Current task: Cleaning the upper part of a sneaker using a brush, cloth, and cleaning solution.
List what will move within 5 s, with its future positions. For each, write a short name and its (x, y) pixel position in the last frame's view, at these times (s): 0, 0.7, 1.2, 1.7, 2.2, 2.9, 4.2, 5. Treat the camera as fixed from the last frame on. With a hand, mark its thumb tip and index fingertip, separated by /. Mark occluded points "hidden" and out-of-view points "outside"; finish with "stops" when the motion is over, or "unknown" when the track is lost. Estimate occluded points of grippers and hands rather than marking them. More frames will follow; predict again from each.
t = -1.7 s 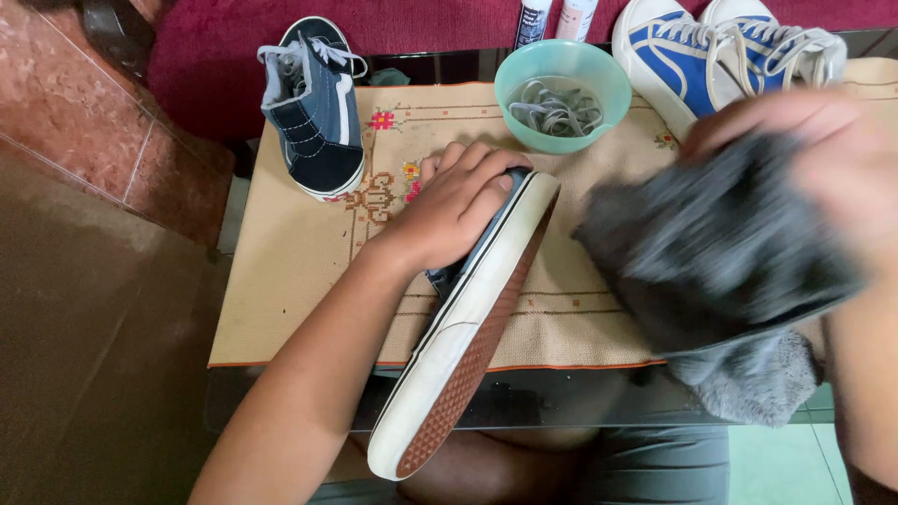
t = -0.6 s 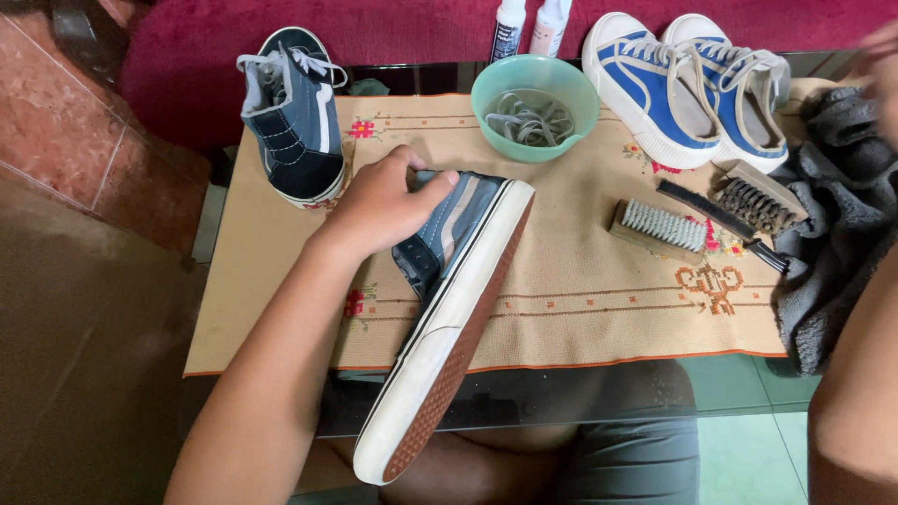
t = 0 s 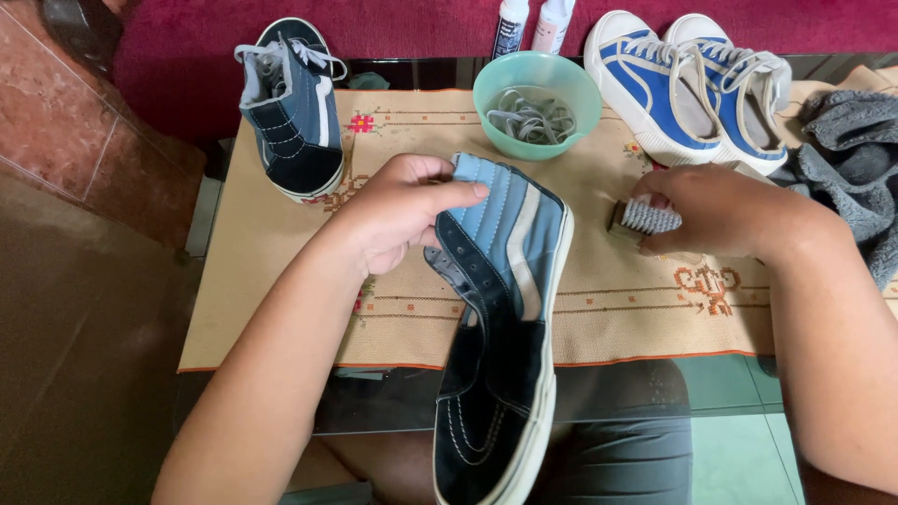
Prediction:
blue and black high-top sneaker without laces: (501, 323) (479, 278) (427, 246) (458, 271) (473, 284) stops
wooden brush with white bristles: (645, 217) (607, 217) (571, 282) (569, 315) (597, 132) (506, 98) (557, 26) (555, 25)
left hand: (484, 190)/(478, 191) (427, 128)/(410, 149) (385, 97)/(389, 95) (428, 133)/(430, 147) (477, 162)/(481, 159) (484, 200)/(495, 168) (479, 204)/(491, 151) (478, 204)/(493, 155)
right hand: (645, 250)/(638, 202) (597, 260)/(590, 226) (569, 332)/(535, 320) (569, 363)/(541, 341) (610, 102)/(563, 121) (515, 114)/(506, 90) (550, 36)/(584, 1) (547, 46)/(577, 11)

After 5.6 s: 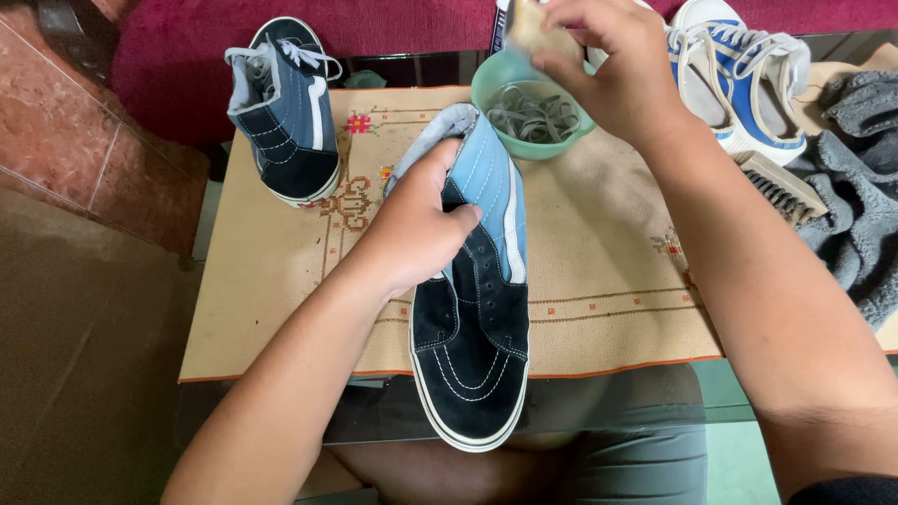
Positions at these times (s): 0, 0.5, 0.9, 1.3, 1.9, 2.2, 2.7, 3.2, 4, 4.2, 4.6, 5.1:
wooden brush with white bristles: (540, 35) (539, 44) (537, 46) (535, 60) (540, 61) (544, 52) (555, 18) (541, 110) (530, 183) (514, 220) (504, 222) (539, 174)
left hand: (478, 207)/(488, 151) (478, 208)/(491, 155) (477, 208)/(492, 154) (477, 208)/(492, 152) (477, 209)/(493, 154) (476, 209)/(495, 157) (493, 221)/(531, 169) (493, 226)/(512, 164) (504, 247)/(515, 131) (513, 247)/(519, 146) (504, 256)/(513, 149) (494, 257)/(517, 155)
right hand: (531, 57)/(549, 16) (529, 66)/(544, 32) (527, 78)/(545, 29) (529, 82)/(534, 52) (531, 83)/(538, 37) (535, 72)/outside (557, 23)/outside (558, 139)/(565, 59) (525, 226)/(510, 169) (500, 276)/(485, 222) (489, 276)/(470, 205) (515, 233)/(514, 162)

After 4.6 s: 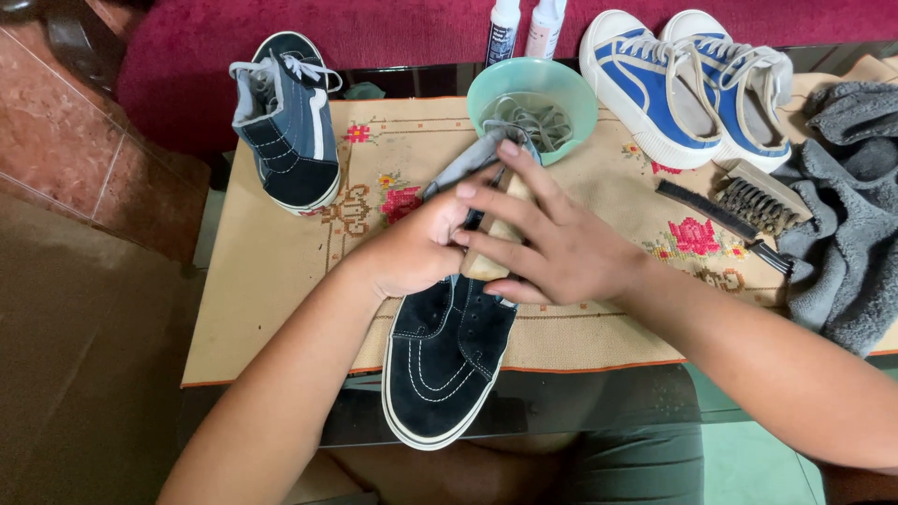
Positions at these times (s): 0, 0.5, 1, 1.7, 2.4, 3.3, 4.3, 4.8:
wooden brush with white bristles: (498, 227) (531, 182) (541, 146) (505, 228) (547, 153) (550, 157) (507, 226) (509, 225)
left hand: (499, 260)/(507, 158) (489, 261)/(511, 163) (486, 262)/(511, 164) (486, 261)/(522, 180) (486, 261)/(508, 163) (483, 262)/(505, 163) (486, 265)/(511, 172) (491, 264)/(516, 174)
right hand: (484, 280)/(465, 211) (508, 238)/(506, 169) (531, 186)/(547, 111) (492, 285)/(466, 242) (534, 186)/(544, 111) (524, 193)/(531, 122) (498, 265)/(481, 216) (498, 270)/(479, 228)

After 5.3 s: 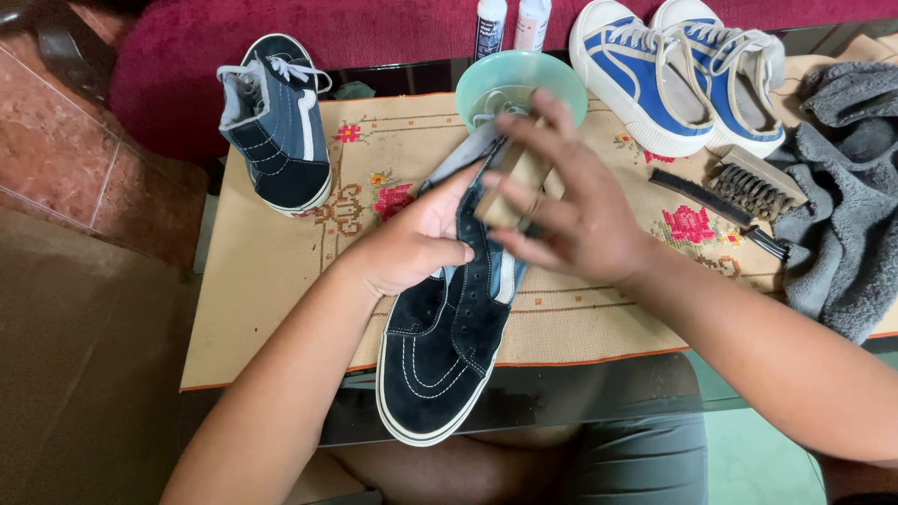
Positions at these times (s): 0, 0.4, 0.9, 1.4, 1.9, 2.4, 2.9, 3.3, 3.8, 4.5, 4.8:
wooden brush with white bristles: (515, 182) (526, 170) (521, 175) (531, 170) (507, 209) (507, 211) (514, 198) (524, 166) (534, 146) (542, 136) (533, 141)
left hand: (480, 255)/(498, 157) (478, 256)/(502, 159) (478, 255)/(499, 157) (474, 257)/(492, 161) (481, 256)/(505, 155) (479, 259)/(504, 155) (480, 261)/(503, 155) (478, 260)/(508, 166) (477, 261)/(503, 166) (482, 259)/(513, 165) (480, 258)/(521, 172)
right hand: (489, 235)/(485, 183) (497, 221)/(494, 168) (492, 224)/(494, 167) (509, 212)/(505, 158) (494, 255)/(480, 201) (498, 260)/(478, 212) (498, 248)/(482, 192) (499, 218)/(507, 158) (518, 185)/(517, 113) (520, 188)/(513, 122) (515, 204)/(501, 146)

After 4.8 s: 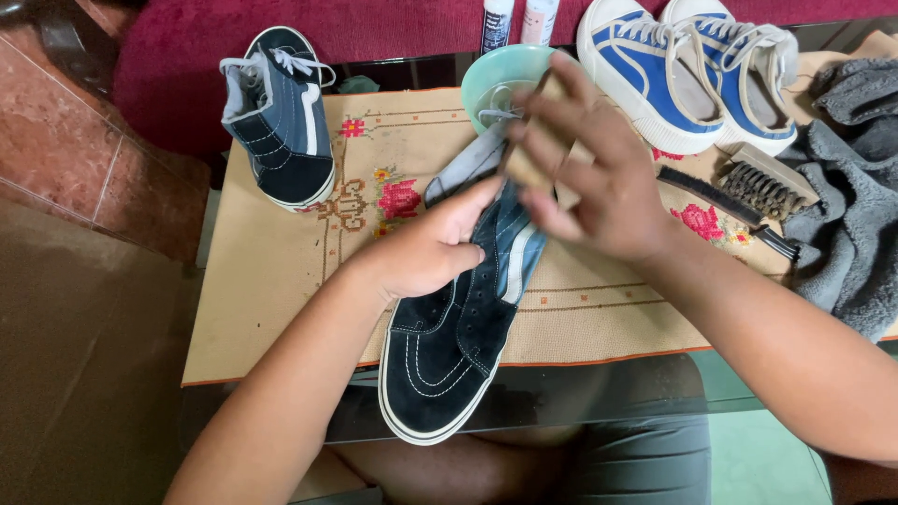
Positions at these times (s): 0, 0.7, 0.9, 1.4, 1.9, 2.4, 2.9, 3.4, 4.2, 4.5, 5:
wooden brush with white bristles: (542, 137) (557, 120) (539, 175) (552, 129) (550, 137) (546, 148) (538, 152) (520, 199) (506, 201) (543, 150) (535, 164)
left hand: (485, 256)/(528, 169) (486, 256)/(521, 170) (486, 255)/(529, 176) (483, 255)/(518, 170) (484, 257)/(518, 167) (486, 259)/(519, 159) (488, 255)/(509, 145) (487, 255)/(511, 149) (489, 254)/(513, 152) (485, 255)/(508, 146) (488, 255)/(508, 145)
right hand: (522, 201)/(508, 143) (533, 173)/(531, 134) (538, 230)/(514, 180) (533, 182)/(531, 135) (541, 178)/(531, 115) (535, 194)/(523, 130) (519, 213)/(512, 153) (511, 247)/(490, 204) (492, 260)/(480, 208) (518, 204)/(525, 133) (508, 213)/(517, 147)

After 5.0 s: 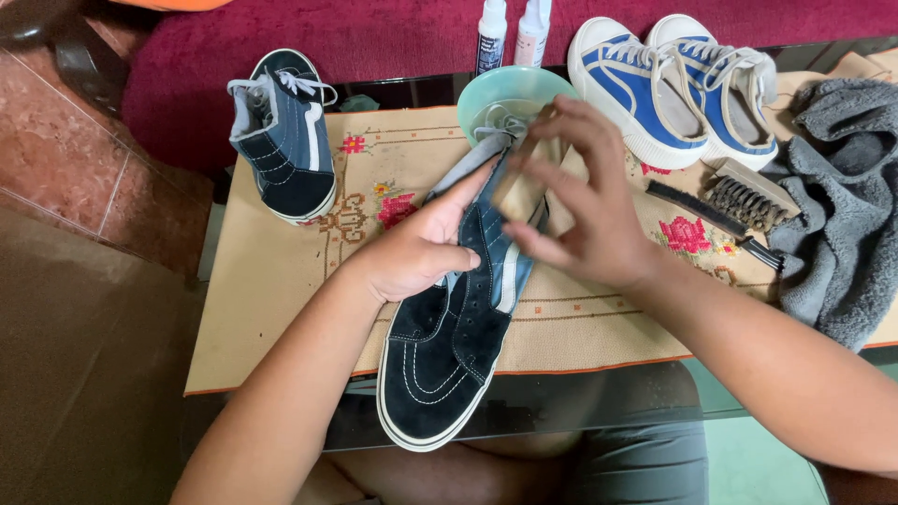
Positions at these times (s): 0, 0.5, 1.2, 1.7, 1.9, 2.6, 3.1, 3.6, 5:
wooden brush with white bristles: (525, 178) (513, 205) (532, 169) (527, 183) (510, 213) (532, 160) (522, 196) (511, 241) (554, 71)
right hand: (500, 224)/(508, 161) (493, 254)/(487, 201) (515, 220)/(515, 157) (497, 222)/(512, 160) (485, 260)/(489, 196) (497, 213)/(514, 149) (504, 241)/(513, 179) (504, 282)/(494, 227) (520, 82)/(537, 65)

